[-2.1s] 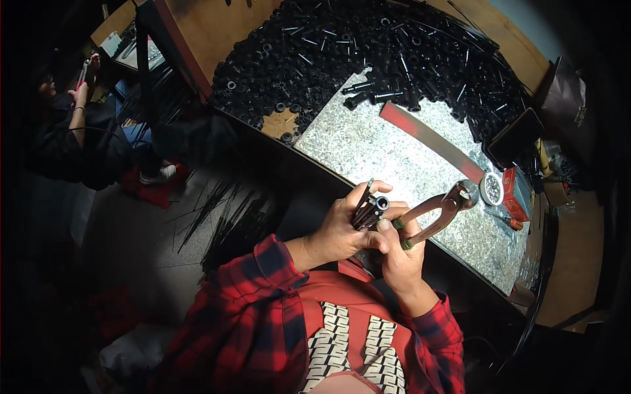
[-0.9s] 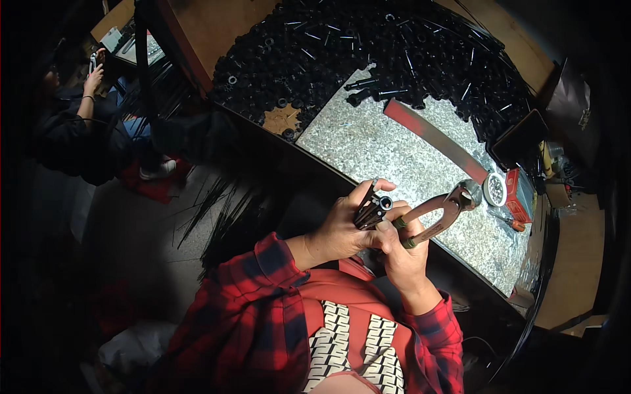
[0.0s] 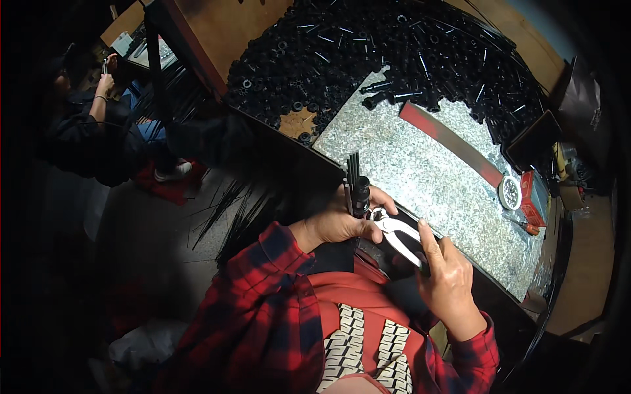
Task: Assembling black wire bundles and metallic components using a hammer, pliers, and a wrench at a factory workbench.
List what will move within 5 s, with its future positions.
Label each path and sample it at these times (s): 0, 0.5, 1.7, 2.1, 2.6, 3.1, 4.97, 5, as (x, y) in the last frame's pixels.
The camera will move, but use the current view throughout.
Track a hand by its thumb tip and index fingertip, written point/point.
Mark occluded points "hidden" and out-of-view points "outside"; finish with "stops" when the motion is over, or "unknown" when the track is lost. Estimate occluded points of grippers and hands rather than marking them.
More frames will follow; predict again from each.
green-handled end-cutting pliers: (399, 234) (409, 239) (435, 241) (489, 229) stops
bundle of black wire ribs: (357, 197) (367, 203) (353, 193) (356, 201) (486, 279) (423, 239) (455, 220) (457, 221)
left hand: (375, 242)/(393, 206) (389, 251)/(399, 215) (369, 225)/(389, 188) (241, 127)/(316, 124) (381, 206)/(420, 260) (484, 212)/(479, 134) (331, 105)/(326, 99) (335, 102)/(330, 95)
right hand: (425, 266)/(423, 221) (439, 257)/(434, 221) (425, 273)/(433, 226) (411, 276)/(413, 254) (525, 313)/(502, 279) (383, 267)/(391, 262) (486, 188)/(482, 186) (484, 188)/(482, 187)

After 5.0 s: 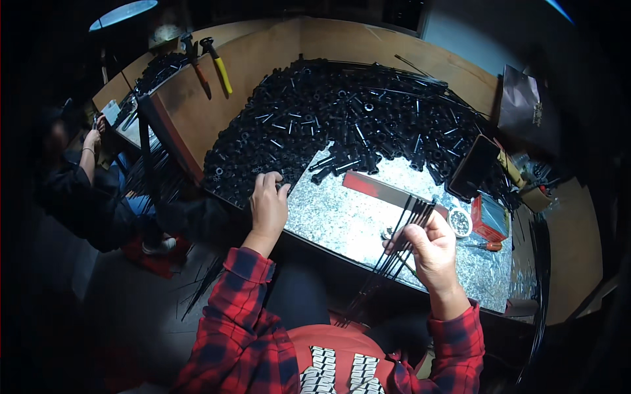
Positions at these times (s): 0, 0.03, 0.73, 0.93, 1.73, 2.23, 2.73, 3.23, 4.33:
bundle of black wire ribs: (388, 258) (389, 259) (380, 259) (380, 259) (374, 259) (375, 259) (376, 245) (356, 246) (339, 249)
black round plastic hub: (280, 183) (281, 182) (379, 203) (382, 203) (386, 206) (386, 215) (376, 187) (353, 213) (339, 239)
left hand: (286, 185)/(281, 181) (288, 182)/(283, 177) (371, 208)/(389, 192) (375, 209)/(393, 192) (375, 209)/(391, 202) (374, 218)/(390, 198) (378, 208)/(373, 165) (354, 227)/(359, 204) (351, 240)/(353, 205)
right hand: (409, 226)/(407, 225) (408, 227)/(407, 226) (390, 239)/(377, 214) (390, 238)/(378, 216) (381, 234)/(368, 230) (379, 238)/(362, 240) (366, 227)/(377, 232) (345, 242)/(349, 243) (339, 256)/(353, 252)

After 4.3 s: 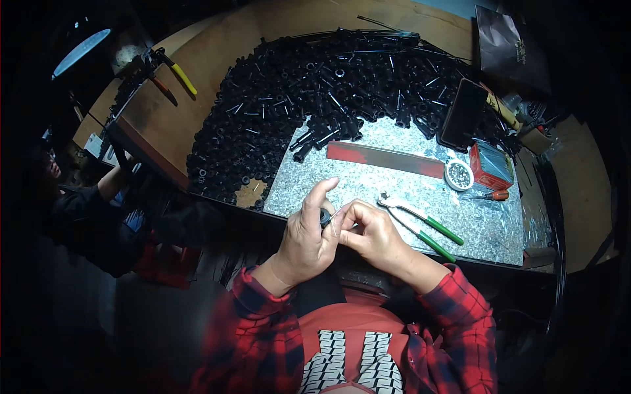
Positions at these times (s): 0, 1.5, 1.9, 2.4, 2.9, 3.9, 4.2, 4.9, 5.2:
green-handled end-cutting pliers: (414, 221) (388, 233) (380, 241) (376, 292) (370, 288) (376, 264) (379, 259) (382, 247) (416, 205)
bundle of black wire ribs: (328, 227) (340, 252) (334, 248) hidden hidden (336, 258) (336, 255) (343, 251) (336, 252)
black round plastic hub: (324, 217) (334, 246) (328, 242) (332, 264) (327, 256) (331, 251) (330, 249) (338, 245) (321, 247)
left hand: (338, 216)/(331, 178) (368, 270)/(342, 214) (370, 250)/(344, 225) (357, 303)/(353, 262) (355, 292)/(347, 262) (366, 280)/(353, 243) (368, 276)/(350, 234) (377, 270)/(353, 224) (361, 273)/(338, 226)
right hand: (332, 234)/(346, 227) (413, 226)/(423, 218) (409, 238)/(427, 236) (396, 327)/(390, 313) (396, 314)/(392, 313) (396, 277)/(397, 259) (400, 278)/(398, 263) (410, 250)/(412, 212) (434, 225)/(433, 200)

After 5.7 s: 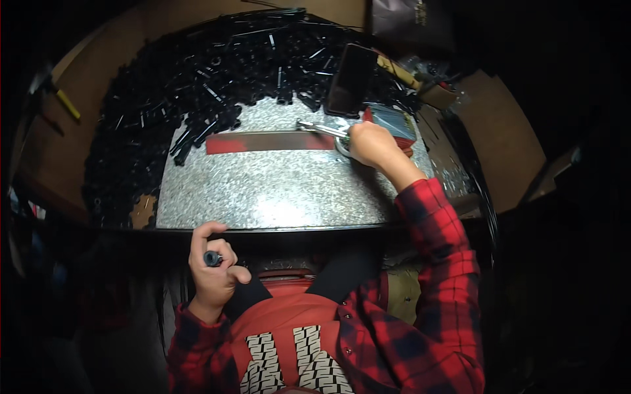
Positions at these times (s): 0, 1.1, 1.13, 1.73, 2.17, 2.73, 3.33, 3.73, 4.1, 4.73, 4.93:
green-handled end-cutting pliers: (333, 131) (301, 200) (301, 202) (303, 221) (296, 219) (302, 218) (295, 212) (296, 220) (289, 214) (284, 204) (287, 203)
bundle of black wire ribs: (219, 261) (243, 257) (242, 258) (247, 257) (248, 260) (246, 261) stops
black round plastic hub: (212, 258) (236, 252) (236, 252) (240, 252) (242, 254) (238, 254) stops
left hand: (251, 277)/(219, 229) (283, 270)/(239, 219) (283, 269)/(240, 218) (286, 267)/(241, 219) (285, 272)/(243, 222) (283, 274)/(240, 222) (281, 271)/(236, 223) stops
right hand: (354, 142)/(356, 141) (258, 249)/(257, 236) (257, 249)/(255, 236) (259, 254)/(259, 243) (256, 255)/(256, 245) (259, 250)/(257, 239) (254, 252)/(253, 241) (254, 250)/(253, 239) (249, 249)/(250, 240) stops

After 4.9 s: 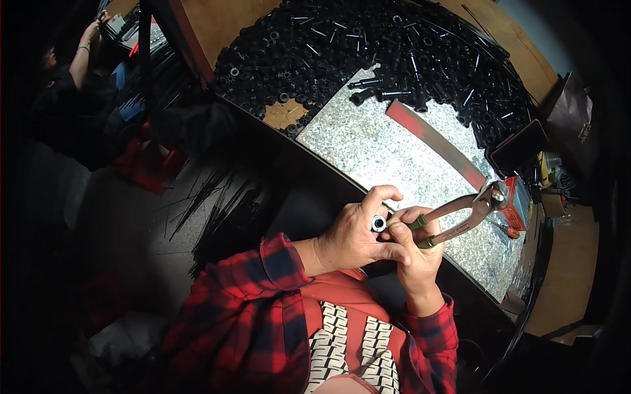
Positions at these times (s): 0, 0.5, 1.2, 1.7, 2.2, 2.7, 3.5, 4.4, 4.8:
green-handled end-cutting pliers: (456, 218) (424, 263) (447, 228) (442, 194) (420, 231) (417, 255) (434, 216) (441, 221) (442, 225)
black round plastic hub: (379, 224) (376, 225) (376, 223) (362, 219) (356, 212) (358, 212) (372, 217) (377, 217) (379, 217)
left hand: (409, 268)/(397, 193) (404, 267)/(393, 196) (403, 250)/(393, 196) (391, 220)/(392, 215) (387, 212)/(381, 214) (387, 218)/(377, 218) (395, 263)/(394, 184) (400, 264)/(398, 183) (401, 266)/(397, 184)
right hand: (395, 225)/(402, 219) (381, 233)/(402, 225) (391, 226)/(401, 219) (400, 212)/(399, 216) (392, 220)/(397, 214) (394, 224)/(398, 217) (390, 221)/(387, 219) (389, 224)/(389, 219) (386, 225)/(389, 218)

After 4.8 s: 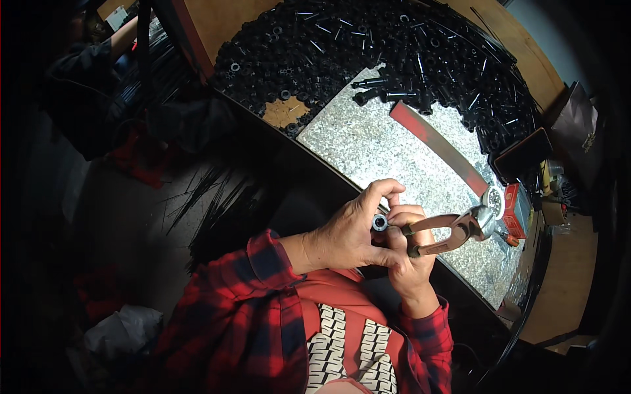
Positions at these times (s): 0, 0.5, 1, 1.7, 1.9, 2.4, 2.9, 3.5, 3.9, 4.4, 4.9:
green-handled end-cutting pliers: (444, 232) (446, 240) (447, 244) (420, 205) (415, 203) (399, 216) (403, 219) (404, 226) (420, 230) (407, 234) (425, 220)
bundle of black wire ribs: (380, 232) (377, 234) (378, 241) (351, 222) (349, 217) (344, 196) (348, 205) (354, 211) (353, 210) (355, 214) (367, 226)
black round plastic hub: (380, 222) (376, 223) (378, 232) (345, 217) (343, 212) (337, 192) (344, 198) (351, 205) (350, 205) (353, 210) (364, 218)
left hand: (400, 273)/(399, 188) (396, 276)/(396, 184) (397, 281)/(398, 193) (379, 230)/(382, 223) (378, 223)/(374, 221) (365, 201)/(369, 194) (367, 210)/(374, 201) (374, 218)/(378, 207) (384, 212)/(379, 206) (386, 217)/(377, 213) (396, 253)/(389, 194)
right hand: (386, 229)/(390, 222) (383, 231)/(390, 227) (384, 236)/(389, 231) (387, 228)/(379, 236) (385, 224)/(375, 228) (413, 242)/(426, 201) (429, 235)/(434, 198) (429, 238)/(434, 203) (419, 238)/(427, 218) (388, 221)/(393, 214) (386, 227)/(382, 222)

